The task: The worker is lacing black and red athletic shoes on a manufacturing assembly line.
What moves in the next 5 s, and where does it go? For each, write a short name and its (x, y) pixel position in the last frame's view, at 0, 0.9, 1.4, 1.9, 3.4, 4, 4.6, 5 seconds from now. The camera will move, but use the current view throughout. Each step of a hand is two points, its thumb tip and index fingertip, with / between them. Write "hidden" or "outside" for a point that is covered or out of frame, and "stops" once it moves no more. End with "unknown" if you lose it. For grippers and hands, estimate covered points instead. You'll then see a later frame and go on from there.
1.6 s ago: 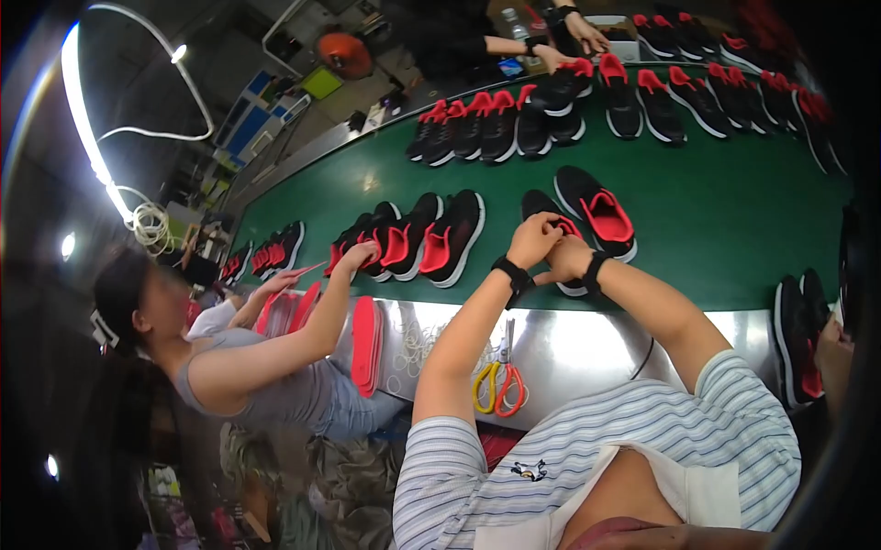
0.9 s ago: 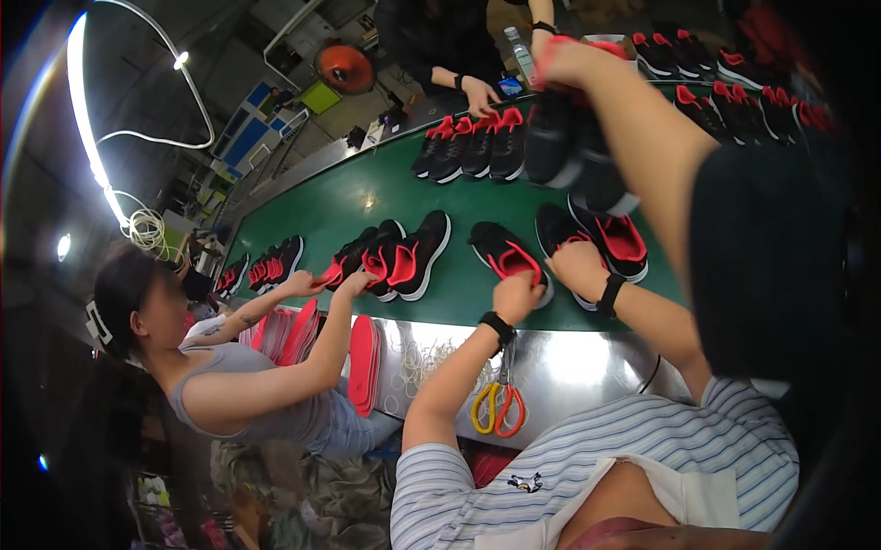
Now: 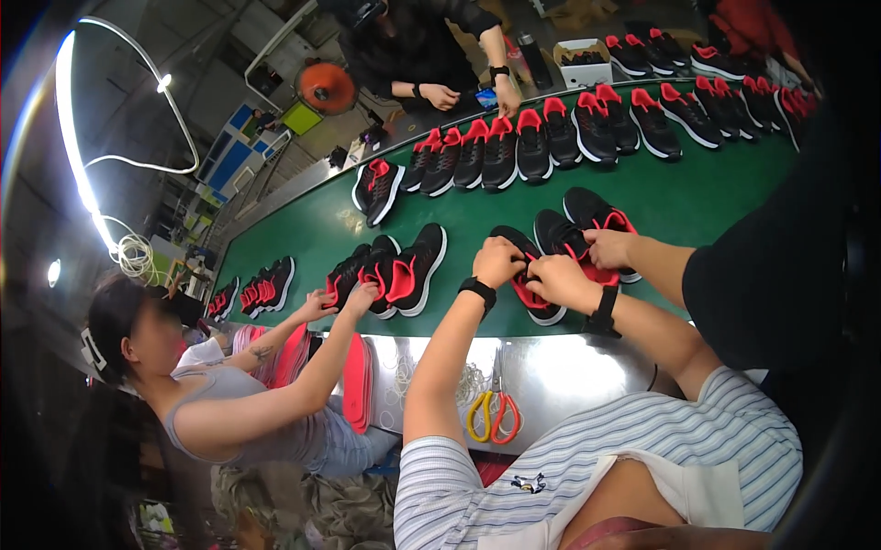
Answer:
black and red sneaker: (526, 275) (520, 268) (519, 240) stops
black and red sneaker: (417, 268) (420, 266) (510, 281) (518, 286) (472, 255) (427, 306) stops
black and red sneaker: (381, 272) (381, 272) (381, 272) (381, 272) (415, 282) (460, 304) (474, 302) (462, 302)
left hand: (521, 260)/(519, 253) (417, 298)/(411, 294) (564, 328)/(559, 299) (486, 272)/(487, 274) (445, 297)/(438, 293) (451, 285)/(450, 284) (475, 274)/(480, 268) (396, 288)/(387, 278)
right hand: (530, 287)/(535, 278) (544, 327)/(540, 318) (495, 279)/(483, 254) (519, 270)/(518, 254) (517, 286)/(513, 269) (468, 276)/(468, 268) (490, 307)/(492, 307) (500, 335)/(490, 323)

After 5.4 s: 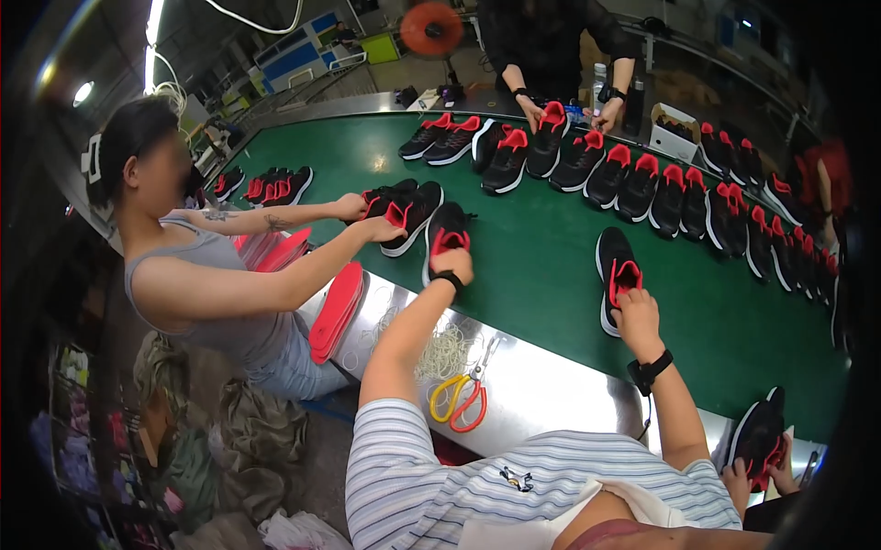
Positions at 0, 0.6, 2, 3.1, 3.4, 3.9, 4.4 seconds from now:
black and red sneaker: (446, 245) (563, 294) (562, 287) (582, 269) stops
black and red sneaker: (412, 217) (412, 217) (408, 216) (470, 259) (466, 255) (512, 255) (520, 276)
left hand: (460, 264)/(454, 259) (558, 301)/(562, 293) (417, 237)/(411, 227) (487, 288)/(488, 286) (507, 255)/(504, 254) (504, 267)/(499, 262) (503, 244)/(503, 239)
right hand: (612, 315)/(614, 295) (566, 264)/(571, 256) (573, 345)/(573, 329) (521, 253)/(525, 248) (525, 277)/(523, 263) (503, 288)/(504, 282) (504, 270)/(511, 275)

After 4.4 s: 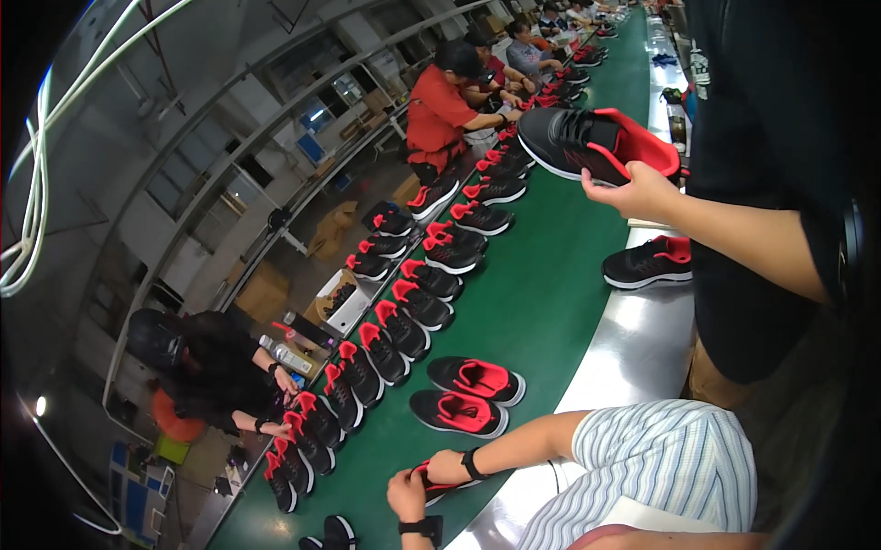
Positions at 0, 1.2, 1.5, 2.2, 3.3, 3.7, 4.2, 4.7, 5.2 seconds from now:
black and red sneaker: (440, 478) (422, 448) stops
black and red sneaker: (340, 533) (352, 534) (418, 496) (424, 498) (418, 494) (417, 461) stops
black and red sneaker: hidden outside outside outside outside outside (395, 539) (394, 544) (389, 548)
left hand: (410, 474)/(405, 471) (375, 544)/(370, 545) (448, 495)/(441, 495) (424, 488)/(414, 481) outside outside (440, 534)/(424, 522) outside (418, 525)/(411, 523)
right hand: (434, 480)/(441, 475) (468, 462)/(445, 446) (394, 483)/(375, 465) (438, 501)/(424, 503) (456, 515)/(448, 508) (450, 468)/(443, 464) (393, 524)/(372, 504) (383, 542)/(377, 538) (426, 528)/(420, 527)

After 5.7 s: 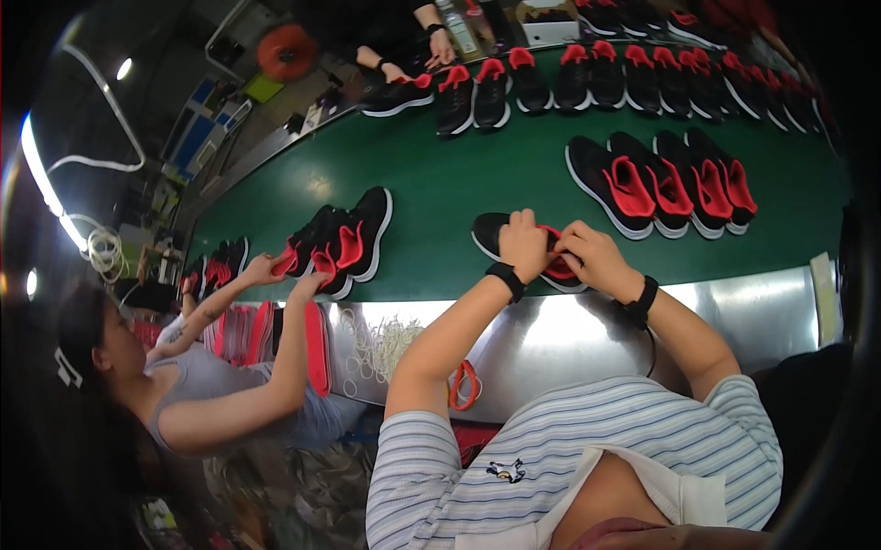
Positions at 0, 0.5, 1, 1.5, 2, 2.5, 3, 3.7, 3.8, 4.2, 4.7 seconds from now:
black and red sneaker: (530, 250) (528, 255) (525, 248) (552, 198) stops
black and red sneaker: (365, 234) (365, 234) (367, 226) (447, 231) (479, 242) (476, 245) (476, 248) (461, 207) (452, 215) stops
black and red sneaker: hidden (333, 254) (333, 254) (333, 254) (333, 254) (333, 254) (333, 254) (417, 247) (432, 248) (417, 258) (422, 259)
left hand: (549, 249)/(542, 240) (538, 250)/(542, 228) (386, 250)/(367, 233) (496, 263)/(491, 250) (476, 268)/(479, 264) (504, 227)/(492, 214) (472, 242)/(477, 221) (479, 272)/(471, 268) (496, 285)/(488, 275) (438, 234)/(438, 230) (449, 222)/(449, 219)
right hand: (571, 257)/(565, 251) (547, 256)/(547, 254) (576, 275)/(576, 267) (483, 225)/(474, 190) (486, 205)/(482, 192) (521, 249)/(522, 247) (518, 252)/(516, 249) (482, 225)/(476, 194) (457, 225)/(453, 195) (458, 239)/(454, 228) (485, 270)/(485, 272)

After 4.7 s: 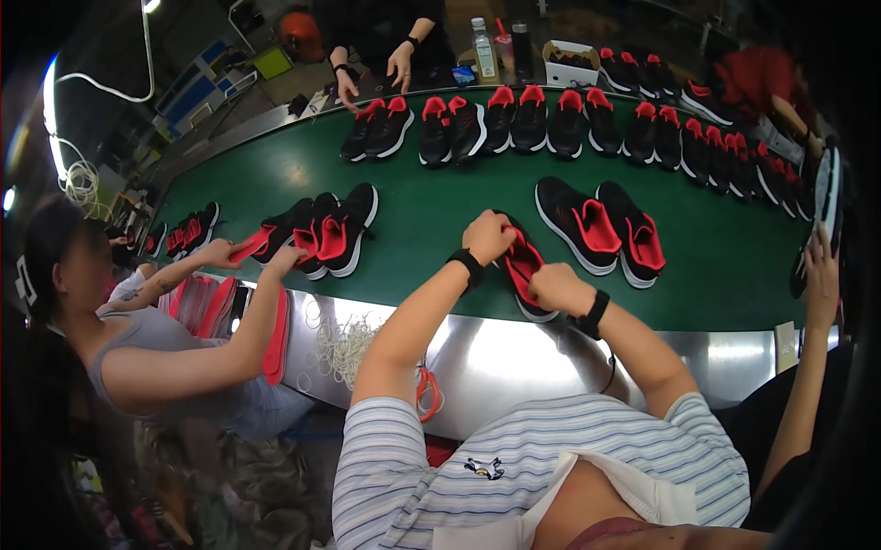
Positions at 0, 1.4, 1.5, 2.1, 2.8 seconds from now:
black and red sneaker: (520, 268) (479, 240) stops
black and red sneaker: (348, 230) (456, 263) (457, 261) (471, 263) (480, 267)
black and red sneaker: hidden (303, 242) (303, 242) (303, 242) (327, 228)
left hand: (513, 236)/(510, 234) (467, 236)/(466, 233) (476, 239)/(473, 231) (497, 242)/(504, 236) (361, 220)/(360, 208)
right hand: (540, 292)/(538, 294) (489, 245)/(485, 235) (488, 255)/(479, 245) (482, 256)/(479, 246) (513, 275)/(535, 263)

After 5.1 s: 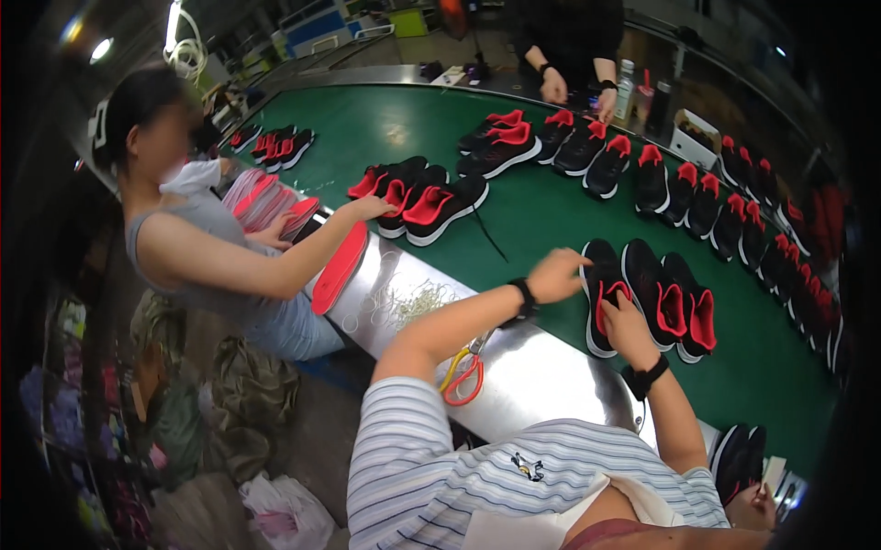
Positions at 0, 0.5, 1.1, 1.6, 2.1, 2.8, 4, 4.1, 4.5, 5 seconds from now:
black and red sneaker: (603, 296) (615, 272) (621, 264) (621, 264) (621, 264) (621, 264) (621, 264) (621, 264) (621, 264) hidden
black and red sneaker: (446, 209) (482, 232) (558, 264) (570, 272) (561, 270) (561, 261) stops
left hand: (574, 277)/(581, 262) (496, 255)/(488, 250) (573, 306)/(568, 295) (555, 237)/(553, 238) (564, 241)/(559, 234) (567, 236)/(559, 237) (567, 249)/(581, 247) (570, 249)/(582, 244) (565, 250)/(576, 247) (495, 248)/(507, 229)
right hand: (603, 319)/(602, 306) (611, 309)/(618, 285) (563, 243)/(567, 237) (581, 238)/(580, 230) (568, 282)/(565, 278) (541, 294)/(559, 291) (567, 290)/(568, 286) (563, 274)/(566, 273) (524, 285)/(550, 296) (548, 300)/(560, 292)

